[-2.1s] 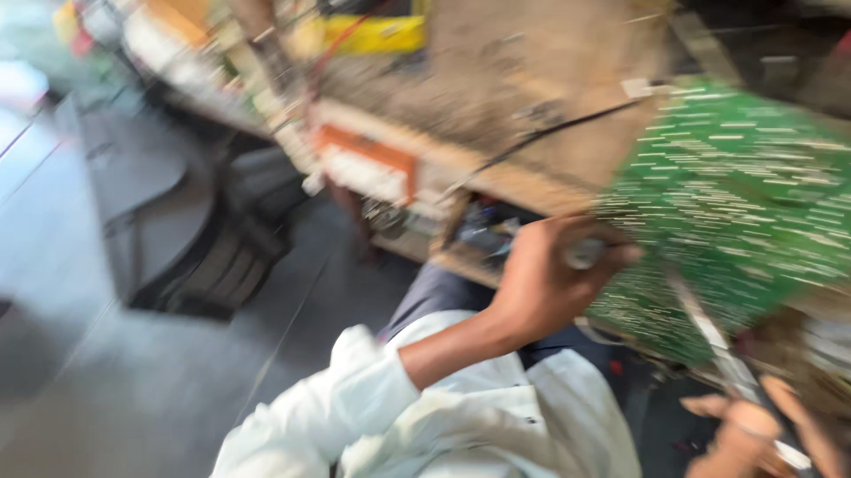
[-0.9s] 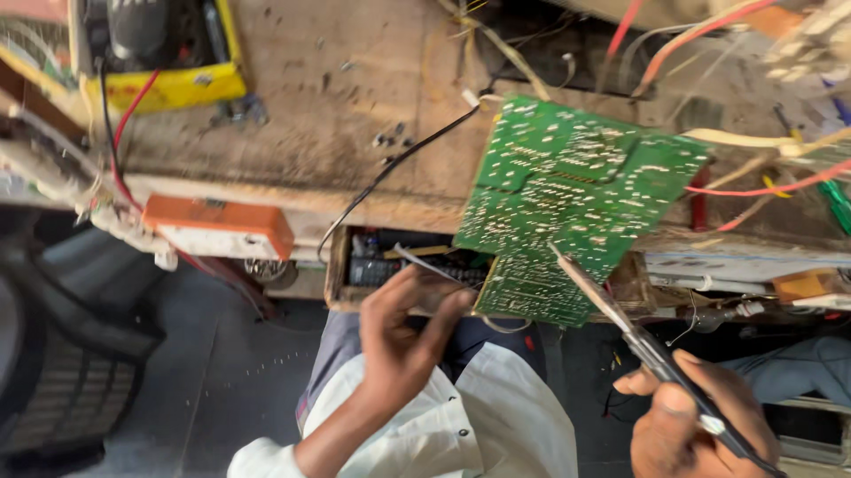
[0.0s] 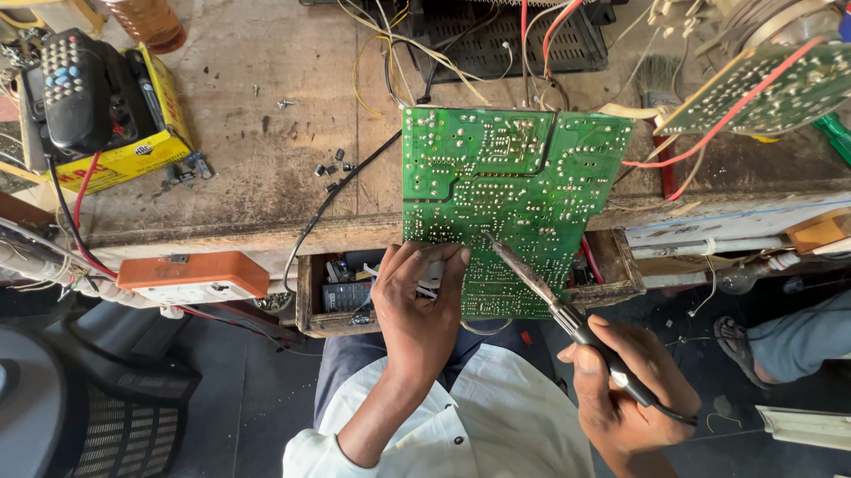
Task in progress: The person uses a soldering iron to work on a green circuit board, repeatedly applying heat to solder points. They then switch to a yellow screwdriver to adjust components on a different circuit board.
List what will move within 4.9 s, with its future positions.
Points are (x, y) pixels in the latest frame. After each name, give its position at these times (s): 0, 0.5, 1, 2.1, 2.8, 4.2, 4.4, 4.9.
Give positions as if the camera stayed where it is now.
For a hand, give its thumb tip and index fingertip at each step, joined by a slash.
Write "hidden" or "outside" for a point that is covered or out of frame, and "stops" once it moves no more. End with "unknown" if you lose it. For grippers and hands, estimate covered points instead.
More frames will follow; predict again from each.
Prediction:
soldering iron: (572, 321) (569, 319) (567, 321) (573, 320) (574, 318) (590, 294) (591, 299) (593, 300)
right hand: (588, 343)/(601, 316) (583, 340)/(596, 313) (579, 339)/(595, 315) (592, 340)/(605, 315) (592, 338)/(603, 313) (604, 309)/(611, 283) (606, 311)/(613, 284) (608, 315)/(614, 288)

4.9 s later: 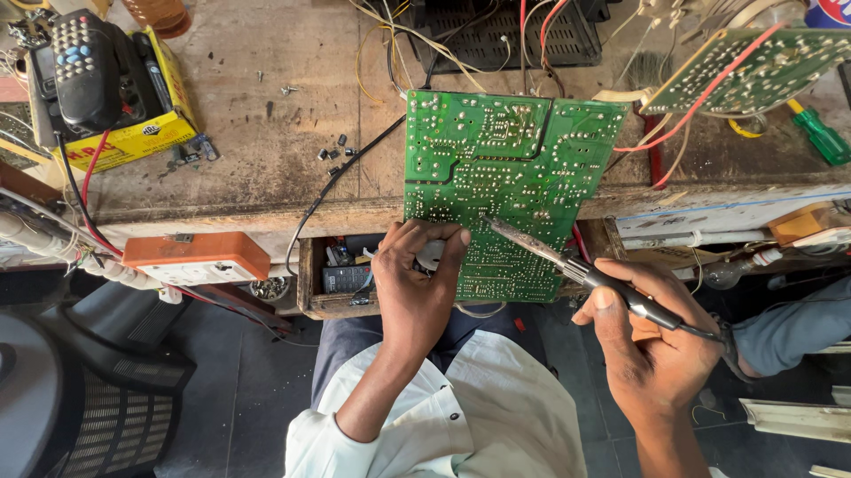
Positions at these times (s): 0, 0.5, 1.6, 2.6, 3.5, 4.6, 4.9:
soldering iron: (585, 274) (580, 269) (600, 289) (584, 276) (580, 276) (532, 319) (526, 312)
small coil of solder wire: (429, 254) (427, 251) (431, 249) (430, 251) (429, 251) (226, 392) (276, 341)
left hand: (466, 235)/(457, 231) (462, 233)/(456, 228) (466, 233)/(459, 228) (463, 232)/(457, 226) (463, 233)/(456, 228) (242, 380)/(241, 376) (306, 318)/(313, 313)
right hand: (598, 288)/(605, 263) (593, 281)/(596, 258) (619, 305)/(624, 281) (594, 287)/(603, 264) (591, 289)/(600, 261) (533, 344)/(545, 329) (527, 343)/(535, 328)

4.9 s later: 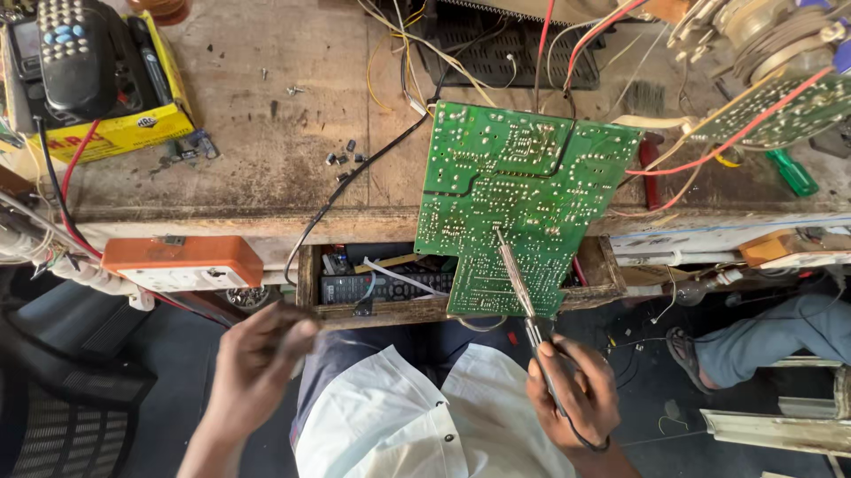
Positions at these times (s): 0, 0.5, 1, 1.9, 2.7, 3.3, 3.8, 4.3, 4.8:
soldering iron: (535, 329) (519, 329) (516, 328) (516, 328) (520, 327) (523, 333) (528, 329) (566, 338) (602, 335)
small coil of solder wire: (277, 352) (385, 266) (389, 267) (387, 268) (392, 277) (394, 279) (397, 279) (392, 274) (482, 310)
left hand: (310, 328)/(315, 324) (418, 242)/(414, 247) (416, 245)/(415, 253) (416, 249)/(416, 257) (424, 261)/(424, 260) (424, 263)/(423, 265) (427, 265)/(423, 268) (422, 260)/(417, 266) (376, 252)/(389, 276)
right hand: (533, 360)/(545, 346) (513, 358)/(517, 342) (505, 352)/(510, 341) (512, 367)/(522, 343) (514, 361)/(521, 340) (518, 362)/(526, 345) (520, 361)/(528, 345) (563, 368)/(582, 348) (618, 380)/(633, 340)

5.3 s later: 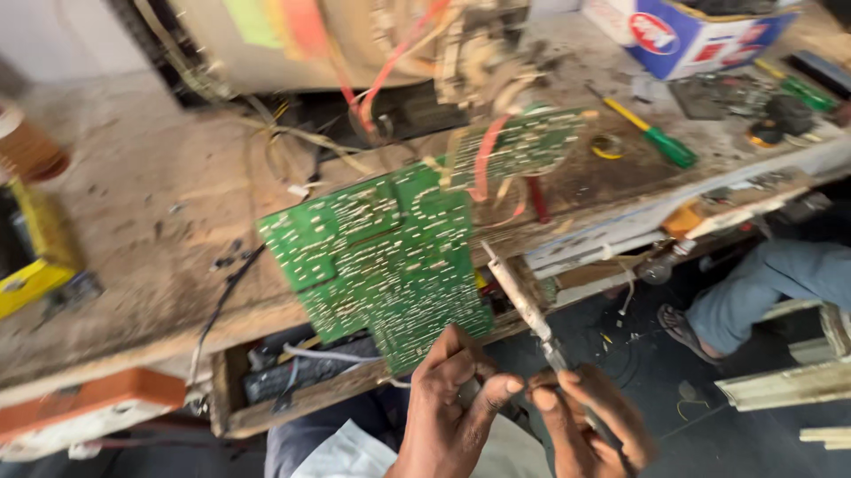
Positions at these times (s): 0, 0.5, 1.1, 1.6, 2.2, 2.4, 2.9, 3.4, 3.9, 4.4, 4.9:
soldering iron: (556, 358) (675, 137) (621, 131) (661, 124) (636, 175) (631, 174) (625, 172) (638, 173) (669, 201) (686, 261) (483, 368)
small coil of solder wire: (469, 394) (566, 212) (531, 171) hidden hidden hidden hidden hidden hidden (363, 355) (335, 361)
red-handled paintbrush: (536, 193) (536, 193) (536, 193) (521, 120) (516, 125) (512, 124) (512, 124) (520, 120) (506, 128) (486, 139) (457, 154)
left hand: (524, 379)/(499, 374) (598, 199)/(584, 201) (541, 156)/(537, 160) (549, 144)/(541, 151) (548, 149)/(541, 146) (548, 148)/(543, 144) (541, 157)/(548, 144) (551, 148)/(552, 137) (557, 165)/(551, 142) (399, 322)/(394, 316) (355, 323)/(349, 319)
right hand: (547, 392)/(571, 369) (642, 160)/(682, 113) (594, 154)/(612, 106) (661, 144)/(665, 115) (636, 182)/(641, 167) (637, 181)/(641, 169) (628, 181)/(632, 165) (650, 185)/(651, 174) (694, 210)/(686, 209) (717, 303)/(686, 302) (503, 392)/(502, 361)

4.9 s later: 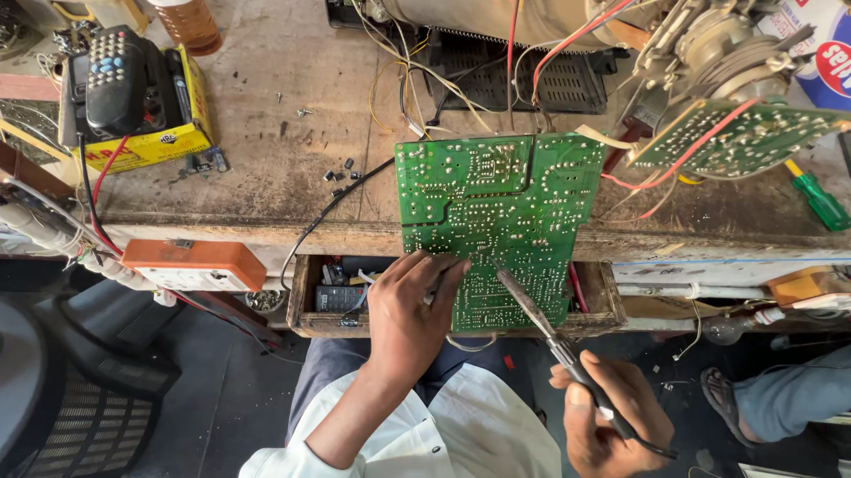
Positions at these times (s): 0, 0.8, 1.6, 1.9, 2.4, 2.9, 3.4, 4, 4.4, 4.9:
soldering iron: (565, 355) (549, 338) (538, 335) (552, 333) (563, 329) (553, 335) (562, 327) stops
right hand: (579, 384)/(590, 355) (557, 364)/(571, 339) (546, 359)/(561, 337) (561, 356)/(572, 333) (569, 351)/(583, 324) (561, 357)/(573, 330) (575, 351)/(587, 323) (570, 357)/(582, 330) stops

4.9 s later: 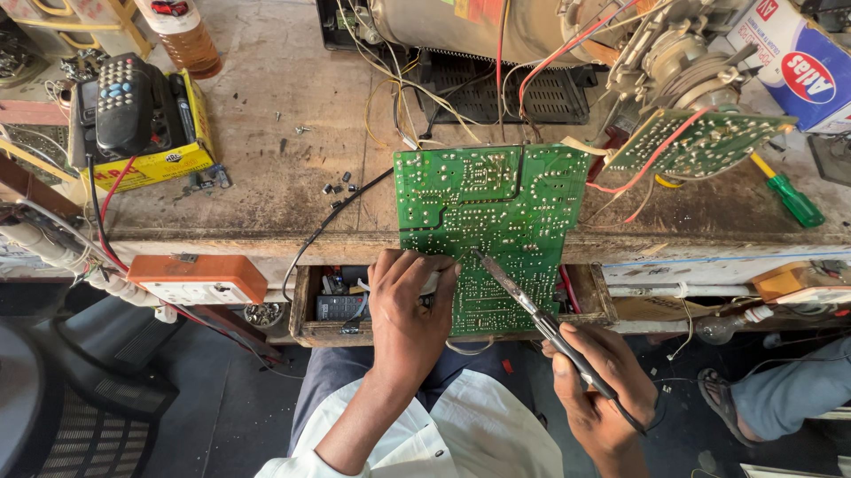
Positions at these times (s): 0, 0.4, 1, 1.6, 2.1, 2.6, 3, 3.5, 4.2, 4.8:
soldering iron: (548, 327) (547, 327) (544, 328) (546, 327) (506, 327) (337, 266) (341, 262) (529, 320) (543, 343) (546, 340)
small coil of solder wire: (429, 283) (428, 282) (428, 283) (425, 281) (359, 282) (228, 222) (235, 220) (365, 287) hidden hidden
left hand: (454, 267)/(450, 263) (453, 267)/(449, 263) (451, 269)/(449, 263) (450, 267)/(448, 261) (391, 272)/(385, 263) (263, 205)/(257, 201) (266, 206)/(261, 202) (400, 279)/(396, 274) (457, 264)/(453, 252) (456, 264)/(452, 252)
right hand: (560, 354)/(570, 325) (560, 353)/(568, 325) (558, 353)/(564, 326) (559, 349)/(566, 321) (515, 349)/(523, 317) (341, 282)/(342, 253) (346, 280)/(348, 249) (532, 339)/(547, 308) (553, 362)/(564, 335) (554, 360)/(565, 333)

